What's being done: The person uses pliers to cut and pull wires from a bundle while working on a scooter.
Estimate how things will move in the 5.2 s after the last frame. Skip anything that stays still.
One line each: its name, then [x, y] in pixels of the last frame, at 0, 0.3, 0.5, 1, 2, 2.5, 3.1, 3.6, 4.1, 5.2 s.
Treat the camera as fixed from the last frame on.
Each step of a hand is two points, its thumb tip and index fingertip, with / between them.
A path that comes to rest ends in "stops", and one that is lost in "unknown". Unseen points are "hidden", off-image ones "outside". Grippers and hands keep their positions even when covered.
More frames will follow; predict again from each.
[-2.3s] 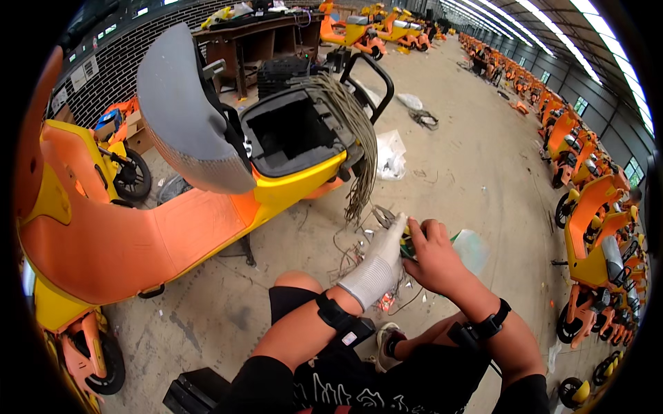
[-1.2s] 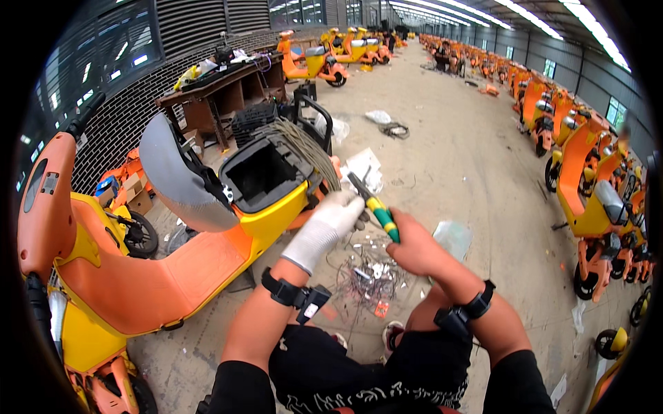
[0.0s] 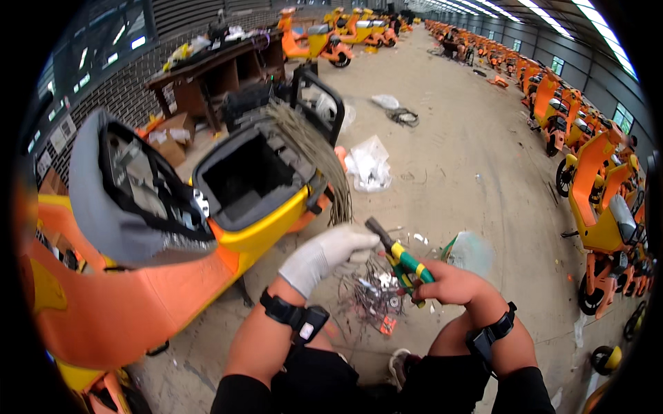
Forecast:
green and yellow handled pliers: [398, 254] [411, 250] [426, 249] [439, 245] [429, 272] [422, 273] [426, 273] [429, 271] [425, 269] [423, 271]
left hand: [377, 238]/[381, 254] [390, 231]/[405, 241] [405, 239]/[421, 241] [420, 240]/[431, 262] [408, 252]/[421, 281] [403, 258]/[393, 275] [405, 258]/[395, 277] [405, 252]/[410, 258] stops
right hand: [418, 299]/[400, 272] [415, 294]/[400, 267] [422, 282]/[411, 265] [432, 280]/[422, 258] [438, 317]/[419, 280] [437, 315]/[418, 285] [439, 314]/[422, 278] [446, 302]/[433, 265] [441, 307]/[426, 268] [431, 303]/[426, 265]

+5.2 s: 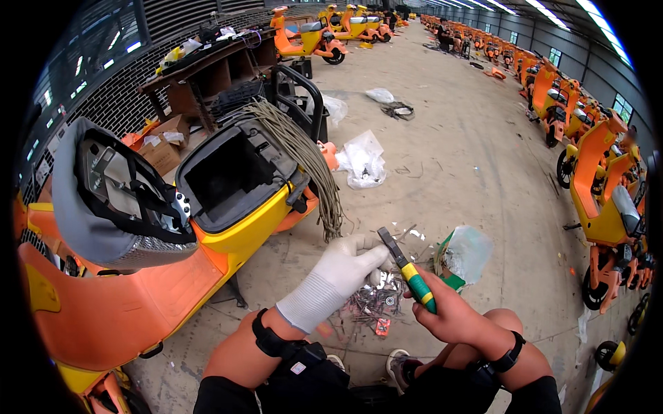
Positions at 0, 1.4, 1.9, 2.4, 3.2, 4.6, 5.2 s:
left hand: [386, 248]/[388, 259] [394, 260]/[392, 272] [383, 259]/[377, 256] [388, 255]/[387, 264] [382, 257]/[378, 250] [388, 255]/[380, 249] [391, 253]/[393, 261]
right hand: [418, 306]/[411, 265] [434, 310]/[423, 267] [421, 317]/[409, 274] [427, 315]/[415, 279] [425, 316]/[409, 276] [414, 315]/[412, 274] [421, 306]/[419, 272]

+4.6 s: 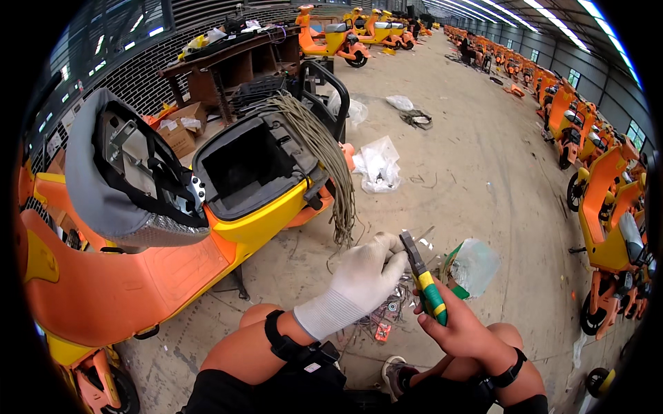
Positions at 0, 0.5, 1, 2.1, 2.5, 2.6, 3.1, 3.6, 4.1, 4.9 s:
left hand: [402, 257]/[394, 251] [405, 256]/[406, 264] [398, 260]/[391, 256] [401, 258]/[397, 258] [398, 261]/[389, 255] [398, 259]/[389, 255] [402, 256]/[402, 266] [396, 260]/[388, 255] [400, 257]/[402, 268] [394, 260]/[393, 261]
right hand: [421, 320]/[422, 279] [428, 311]/[430, 278] [426, 322]/[423, 276] [424, 318]/[425, 275] [421, 321]/[423, 277] [422, 319]/[425, 277] [427, 319]/[429, 277] [423, 319]/[422, 280] [431, 313]/[431, 272] [425, 329]/[411, 299]

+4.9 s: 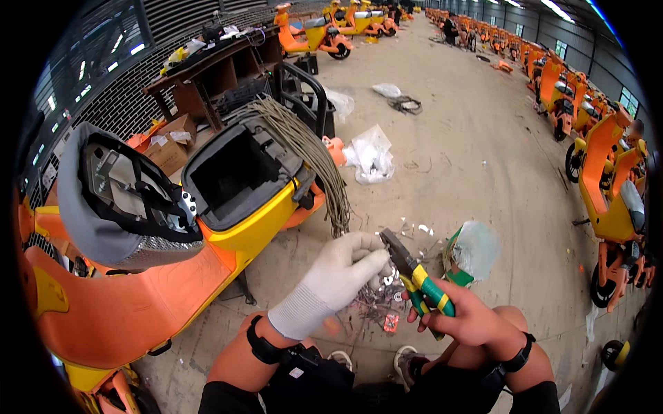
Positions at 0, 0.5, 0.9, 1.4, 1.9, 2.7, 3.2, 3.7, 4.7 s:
left hand: [385, 256]/[385, 256] [384, 260]/[377, 256] [389, 265]/[381, 265] [394, 260]/[394, 267] [393, 256]/[394, 266] [392, 258]/[389, 265] [393, 260]/[390, 269] [386, 266]/[382, 260] [394, 257]/[391, 265]
right hand: [425, 323]/[409, 293] [423, 322]/[411, 275] [430, 316]/[418, 269] [434, 308]/[422, 266] [429, 307]/[420, 262] [424, 312]/[422, 265] [429, 308]/[420, 264] [422, 317]/[410, 272] [430, 308]/[419, 266]

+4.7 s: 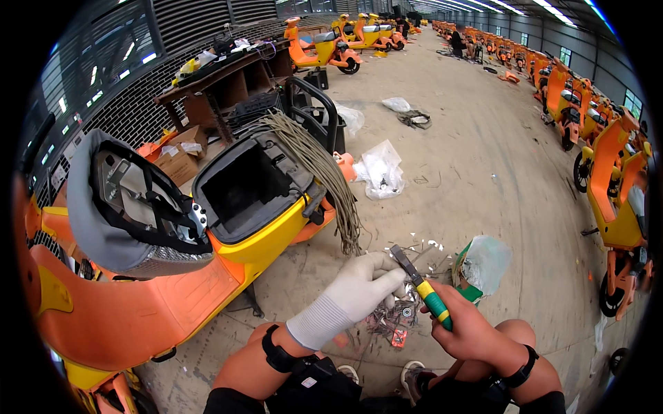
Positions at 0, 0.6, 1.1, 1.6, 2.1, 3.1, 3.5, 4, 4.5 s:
green and yellow handled pliers: [424, 288] [421, 288] [425, 289] [414, 290] [409, 292] [415, 288] [413, 289] [407, 290] [414, 289]
left hand: [401, 274]/[398, 281] [399, 277]/[393, 272] [400, 274]/[406, 283] [393, 280]/[388, 276] [388, 279]/[388, 289] [388, 277]/[384, 276] [382, 272]/[389, 283] [382, 277]/[381, 272] [384, 272]/[390, 283]
right hand: [436, 323]/[425, 281] [431, 328]/[420, 287] [441, 318]/[431, 275] [428, 334]/[412, 296] [427, 330]/[415, 289] [425, 329]/[415, 286] [425, 326]/[415, 280] [417, 330]/[407, 289] [423, 321]/[415, 283]

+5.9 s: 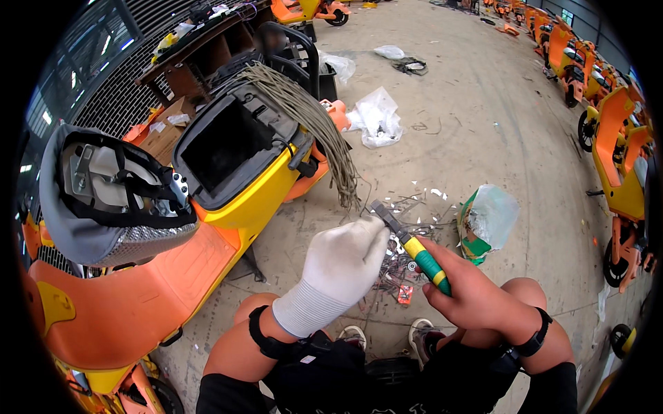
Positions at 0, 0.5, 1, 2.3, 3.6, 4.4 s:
left hand: [384, 237]/[378, 232] [383, 228]/[386, 240] [374, 218]/[392, 231] [380, 229]/[388, 240] [380, 226]/[391, 239] [389, 232]/[389, 228]

